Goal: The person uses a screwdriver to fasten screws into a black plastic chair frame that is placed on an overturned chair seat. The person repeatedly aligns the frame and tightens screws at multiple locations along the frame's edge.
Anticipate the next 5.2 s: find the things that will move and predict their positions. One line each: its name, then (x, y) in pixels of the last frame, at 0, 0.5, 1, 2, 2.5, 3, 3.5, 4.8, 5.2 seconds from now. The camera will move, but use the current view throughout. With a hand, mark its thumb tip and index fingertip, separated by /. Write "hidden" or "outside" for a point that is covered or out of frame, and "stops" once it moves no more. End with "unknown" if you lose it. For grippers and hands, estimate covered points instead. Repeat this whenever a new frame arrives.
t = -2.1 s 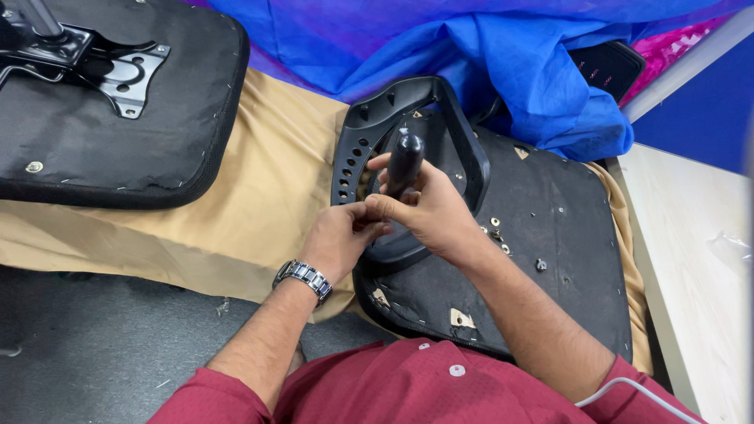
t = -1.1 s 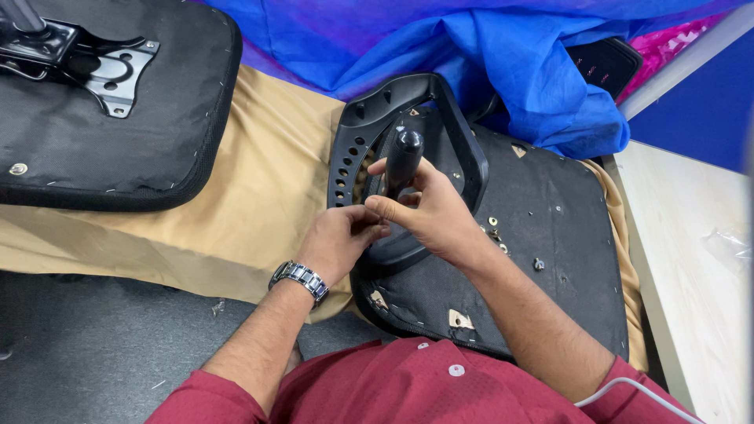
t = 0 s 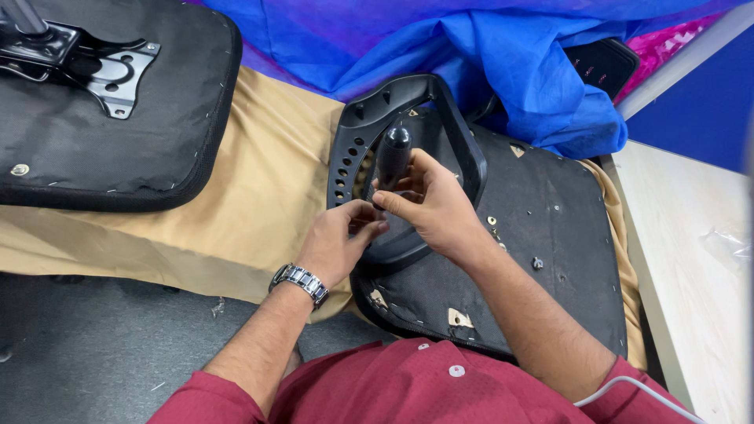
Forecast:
black-handled screwdriver: (390, 167) (398, 164) (409, 166) (405, 165) (398, 166) (413, 176) (417, 184) (425, 195) (422, 192)
left hand: (385, 225)/(380, 218) (386, 216)/(384, 204) (386, 219)/(389, 209) (392, 218)/(387, 216) (387, 217)/(384, 220) (394, 222)/(387, 214) (399, 224)/(395, 209) stops
right hand: (372, 198)/(380, 171) (383, 189)/(384, 161) (389, 182)/(390, 149) (392, 186)/(390, 144) (387, 189)/(389, 158) (407, 189)/(414, 157) (419, 194)/(424, 150) (422, 194)/(428, 155) (419, 191)/(425, 149)

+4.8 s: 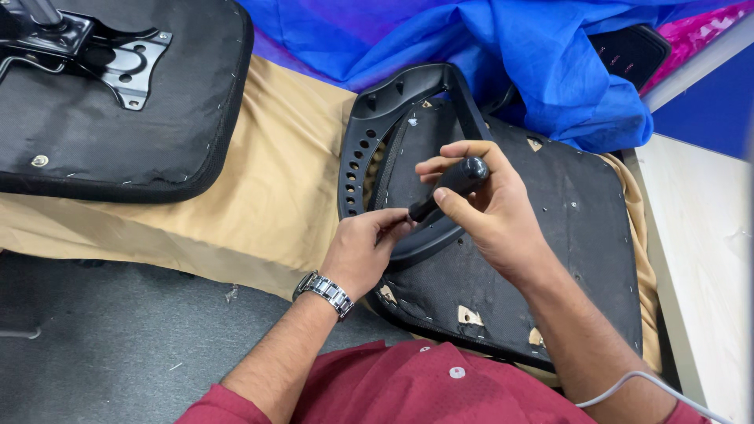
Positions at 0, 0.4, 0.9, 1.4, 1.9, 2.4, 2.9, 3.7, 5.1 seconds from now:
left hand: (408, 224)/(410, 213) (409, 223)/(406, 210) (408, 222)/(405, 210) (409, 227)/(401, 218) (409, 225)/(399, 219) (407, 226)/(401, 215) (405, 227)/(401, 213) (403, 229)/(400, 216) (399, 235)/(395, 225)
right hand: (437, 194)/(444, 154) (434, 191)/(441, 147) (437, 190)/(443, 144) (426, 194)/(437, 144) (423, 198)/(431, 157) (424, 195)/(440, 138) (433, 181)/(444, 127) (434, 183)/(444, 127) (428, 189)/(440, 142)

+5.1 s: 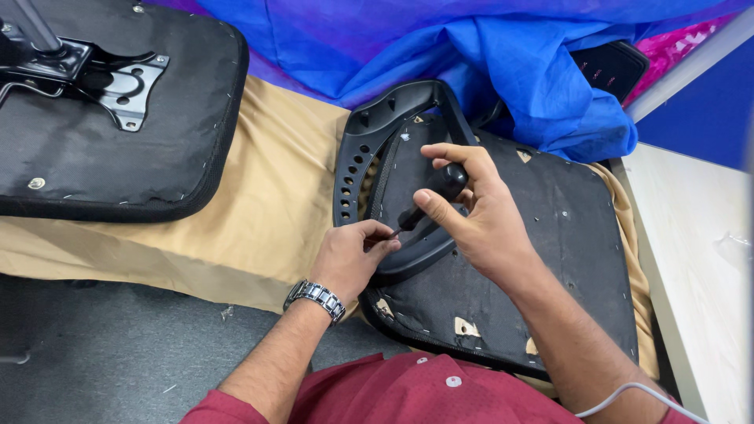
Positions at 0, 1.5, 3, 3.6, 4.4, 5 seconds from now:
black-handled screwdriver: (425, 205) (410, 203) (435, 205) (436, 197) (441, 196) (445, 198)
left hand: (395, 244)/(391, 236) (382, 244)/(384, 235) (337, 236)/(300, 213) (348, 244)/(322, 237) (355, 253)/(359, 249) (363, 258)/(365, 259)
right hand: (421, 199)/(430, 154) (407, 197)/(415, 145) (431, 191)/(423, 205) (430, 190)/(425, 192) (436, 186)/(431, 188) (442, 187)/(435, 189)

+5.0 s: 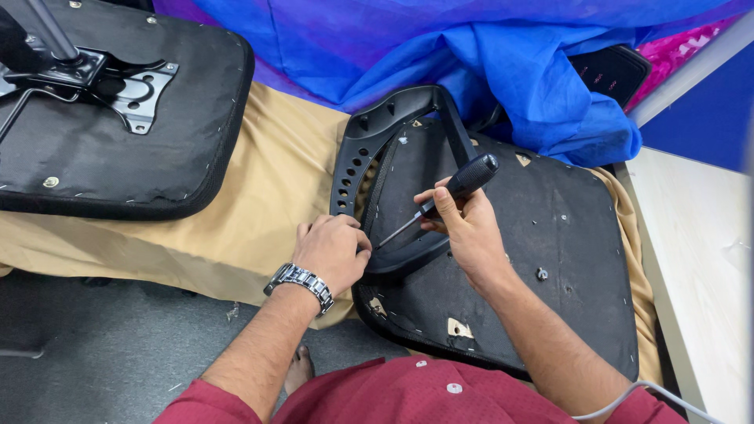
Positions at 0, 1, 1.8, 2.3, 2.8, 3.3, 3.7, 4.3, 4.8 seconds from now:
black-handled screwdriver: (443, 197) (429, 205) (416, 210) (419, 212) (410, 211) (408, 210) (415, 211) (416, 215) (423, 212)
left hand: (364, 256)/(366, 258) (357, 254)/(367, 255) (352, 254)/(369, 255) (352, 255)/(367, 259) (352, 257)/(366, 258) (350, 253)/(361, 255) (353, 253)/(364, 255) (354, 254)/(366, 258) (345, 245)/(360, 251)
right hand: (439, 186)/(434, 189) (416, 207)/(417, 196) (408, 231)/(408, 184) (402, 225)/(414, 191) (407, 222)/(421, 169) (413, 223)/(423, 166) (409, 215)/(428, 164) (399, 219)/(426, 173) (414, 214)/(439, 159)

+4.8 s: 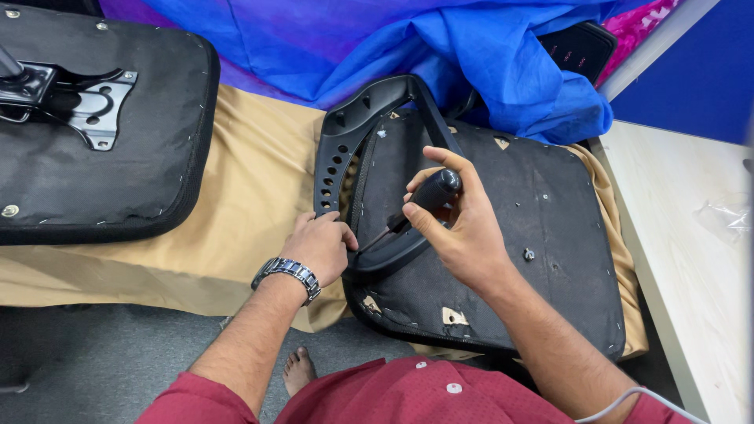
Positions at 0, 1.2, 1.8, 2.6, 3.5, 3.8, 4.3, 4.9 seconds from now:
black-handled screwdriver: (413, 208) (430, 206) (523, 280) (535, 297) (498, 298) (478, 295) (468, 285) (470, 284)
black plastic chair armrest frame: (336, 159) (336, 159) (336, 159) (336, 159) (336, 159) (367, 170) (352, 169) (334, 165)
left hand: (337, 246)/(353, 250) (360, 258)/(358, 261) (471, 240)/(467, 232) (489, 266)/(485, 251) (388, 297)/(390, 313) (327, 233)/(344, 245) (360, 220)/(359, 229) (361, 219)/(356, 222)
right hand: (405, 211)/(426, 153) (422, 205)/(444, 154) (479, 238)/(478, 244) (495, 255)/(491, 263) (461, 242)/(456, 249) (447, 234)/(448, 246) (450, 232)/(454, 238) (468, 222)/(445, 227)

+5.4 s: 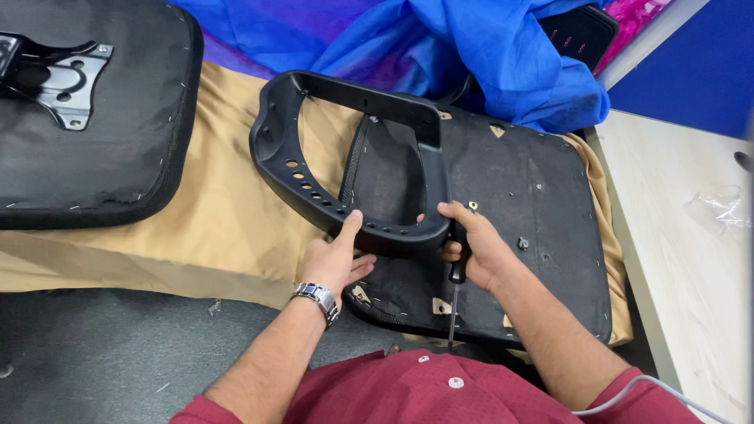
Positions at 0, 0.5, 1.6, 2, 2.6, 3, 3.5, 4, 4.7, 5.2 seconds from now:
black-handled screwdriver: (457, 265) (469, 264) (434, 190) (459, 176) (442, 158) (425, 161) (423, 162) (418, 163) (417, 161) (408, 162)
black plastic chair armrest frame: (286, 172) (286, 183) (302, 207) stops
left hand: (356, 214)/(356, 237) (303, 189)/(314, 205) (345, 225)/(290, 186) (398, 223)/(398, 219) (395, 223)/(391, 218) (390, 221)/(390, 216) stops
right hand: (442, 206)/(429, 219) (439, 210)/(442, 200) (457, 174)/(465, 163) (484, 155)/(481, 140) (411, 189)/(420, 156) (405, 193)/(406, 171) (403, 196)/(403, 162) (398, 196)/(405, 153) (398, 197)/(403, 156) (388, 202)/(394, 190)

